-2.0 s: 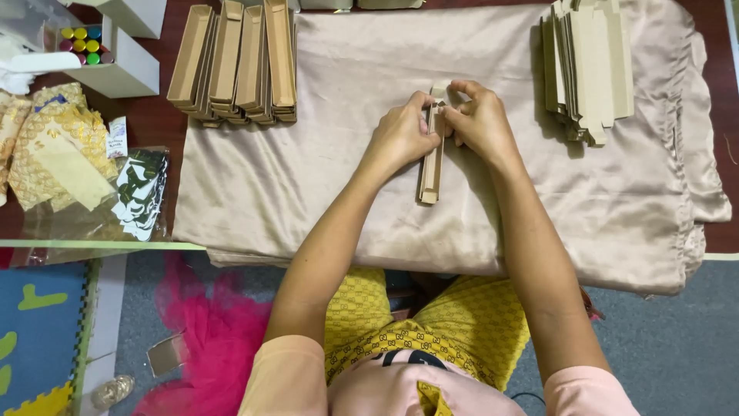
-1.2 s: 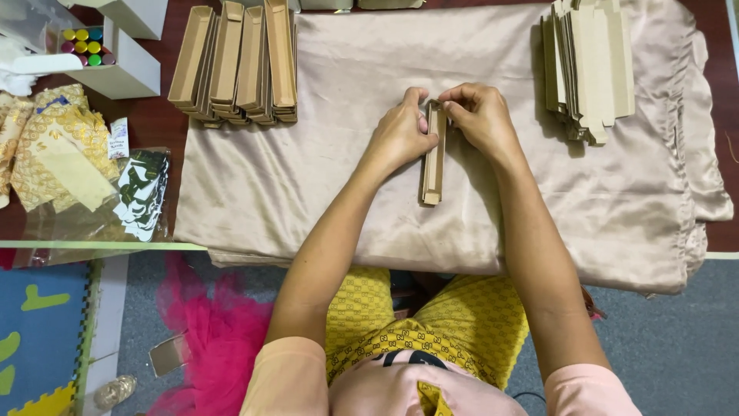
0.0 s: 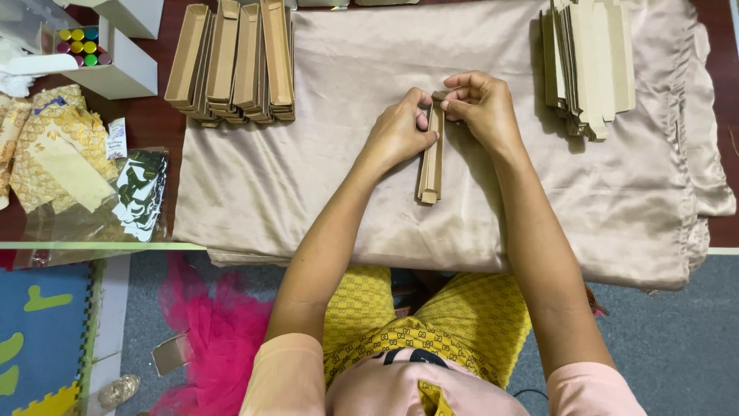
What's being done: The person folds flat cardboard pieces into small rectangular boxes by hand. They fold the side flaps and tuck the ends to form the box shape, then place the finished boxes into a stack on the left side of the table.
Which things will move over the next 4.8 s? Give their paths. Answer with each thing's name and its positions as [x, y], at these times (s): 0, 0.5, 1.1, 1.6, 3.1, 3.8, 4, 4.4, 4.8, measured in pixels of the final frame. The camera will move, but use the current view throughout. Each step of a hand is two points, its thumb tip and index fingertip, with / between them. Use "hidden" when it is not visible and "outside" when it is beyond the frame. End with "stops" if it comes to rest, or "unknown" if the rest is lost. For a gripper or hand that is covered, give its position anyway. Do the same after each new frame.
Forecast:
narrow brown cardboard box: [433, 149] [435, 155] [434, 155] [436, 153] [435, 108] [434, 116] [437, 119] [441, 135] [443, 139]
left hand: [431, 136]/[430, 109] [436, 136]/[431, 105] [437, 141]/[433, 107] [433, 137]/[431, 105] [413, 126]/[429, 102] [415, 132]/[437, 105] [419, 138]/[440, 107] [444, 152]/[451, 110] [455, 156]/[454, 107]
right hand: [444, 102]/[445, 85] [441, 94]/[440, 107] [441, 113]/[439, 102] [445, 96]/[438, 93] [502, 78]/[494, 71] [472, 95]/[474, 98] [475, 97]/[475, 100] [470, 96]/[468, 100] [464, 97]/[464, 103]

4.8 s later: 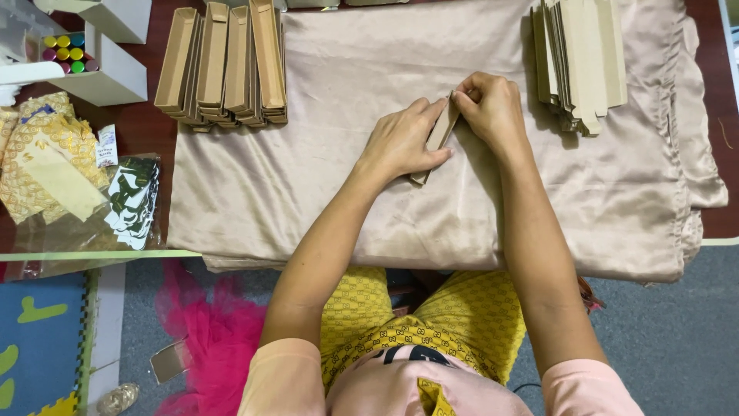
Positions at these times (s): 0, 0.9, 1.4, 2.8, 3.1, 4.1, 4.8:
narrow brown cardboard box: [438, 136] [442, 148] [441, 151] [426, 89] [425, 89] [426, 87] [225, 141]
left hand: [450, 152]/[448, 104] [420, 113]/[429, 99] [420, 115]/[432, 100] [382, 102]/[390, 97] [376, 102]/[384, 86] [362, 101]/[380, 100] [215, 206]/[212, 192]
right hand: [457, 93]/[458, 99] [447, 102]/[438, 96] [441, 106]/[437, 108] [463, 107]/[466, 88] [474, 104]/[468, 88] [467, 93]/[465, 89] [449, 80]/[469, 36]

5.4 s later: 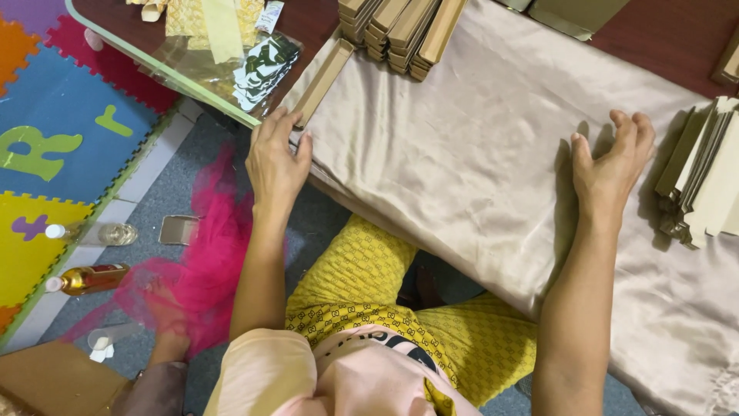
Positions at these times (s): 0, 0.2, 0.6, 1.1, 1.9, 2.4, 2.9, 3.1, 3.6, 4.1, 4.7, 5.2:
foldable cardboard box blank: [721, 173] [721, 173] [721, 173] [721, 173] outside [585, 106] [555, 116] [551, 116] [546, 120] [544, 120] [537, 131] [536, 130]
left hand: [305, 136]/[299, 115] [336, 140]/[324, 111] [526, 170]/[550, 149] [632, 182]/[680, 173] [606, 169]/[693, 148] [555, 71]/[588, 42] [532, 124]/[535, 118] [531, 121]/[528, 116] [526, 125]/[519, 118] [517, 121]/[544, 66] [521, 132]/[536, 129] [524, 131]/[537, 128]
right hand: [580, 138]/[612, 115] [579, 139]/[611, 117] [649, 142]/[669, 135] [702, 175]/[706, 177] [725, 162]/[721, 166] [592, 122]/[583, 120] [565, 134]/[578, 125] [560, 133]/[572, 122] [548, 137]/[566, 123] [545, 139]/[591, 107] [543, 139]/[544, 133] [541, 138]/[542, 132]

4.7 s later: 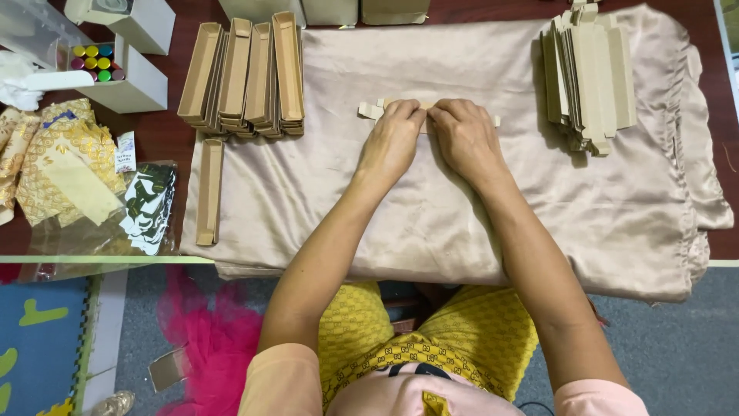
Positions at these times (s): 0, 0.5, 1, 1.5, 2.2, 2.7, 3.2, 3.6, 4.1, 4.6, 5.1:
foldable cardboard box blank: [426, 117] [425, 117] [424, 114] [430, 115] [425, 119] [429, 123] [421, 128] [422, 148] [431, 149] [436, 160] [433, 164]
left hand: [413, 127]/[423, 117] [415, 125]/[423, 118] [409, 122]/[413, 124] [415, 125]/[415, 125] [415, 127]/[419, 124] [421, 135]/[422, 131] [421, 141]/[423, 117] [435, 149]/[429, 122] [432, 141]/[432, 120] [434, 149]/[433, 114] [428, 143]/[434, 116]
right hand: [434, 124]/[432, 117] [431, 124]/[430, 118] [432, 124]/[436, 124] [452, 111]/[451, 104] [438, 131]/[441, 123] [445, 128]/[451, 119] [437, 129]/[445, 115] [432, 127]/[430, 112] [440, 125]/[455, 97] [438, 130]/[438, 112] [445, 127]/[440, 106]

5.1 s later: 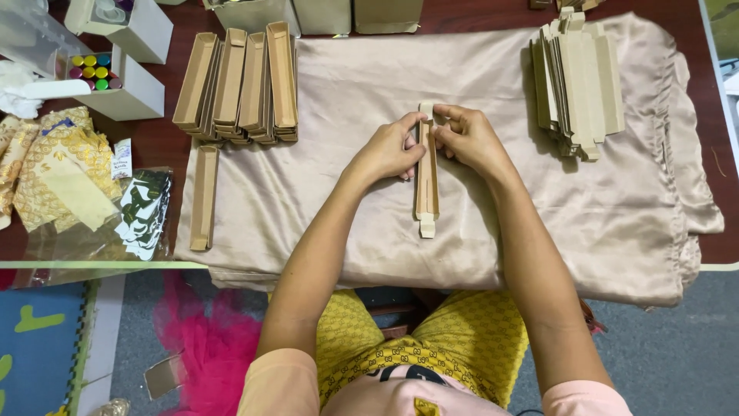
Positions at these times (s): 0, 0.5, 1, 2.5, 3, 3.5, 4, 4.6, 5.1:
foldable cardboard box blank: [426, 170] [427, 171] [428, 176] [436, 171] [432, 136] [429, 139] [420, 160] [421, 170] [420, 173]
left hand: [421, 149]/[428, 122] [420, 137]/[424, 120] [420, 143]/[428, 127] [409, 144]/[427, 110] [403, 151]/[411, 131] [424, 170]/[429, 128] [421, 150]/[420, 116] [419, 153]/[421, 128] [419, 156]/[419, 129]
right hand: [438, 133]/[433, 113] [438, 131]/[433, 120] [429, 130]/[433, 124] [417, 150]/[428, 125] [432, 150]/[431, 141] [441, 120]/[453, 102] [426, 142]/[433, 117] [430, 133]/[432, 118] [432, 125]/[429, 127]

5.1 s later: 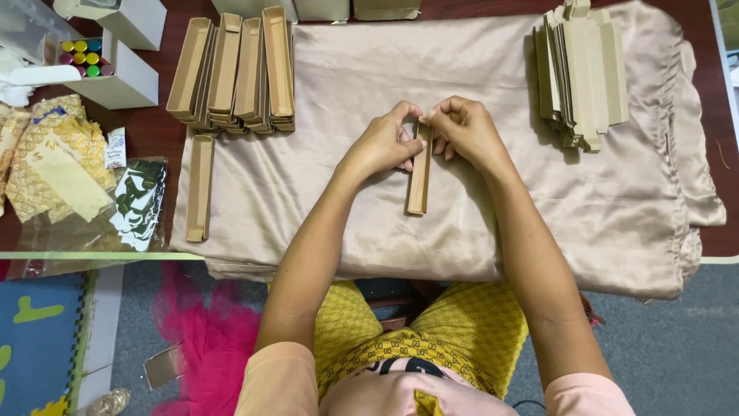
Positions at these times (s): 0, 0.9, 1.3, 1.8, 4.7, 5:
foldable cardboard box blank: [420, 165] [424, 169] [431, 166] [431, 159] [407, 111] [407, 111]
left hand: [419, 148]/[420, 120] [423, 148]/[427, 120] [418, 135]/[426, 120] [406, 134]/[424, 103] unknown
right hand: [432, 116]/[430, 119] [431, 125]/[430, 121] [430, 122]/[427, 113] [415, 143]/[425, 121] [427, 125]/[429, 119] [428, 126]/[430, 120]

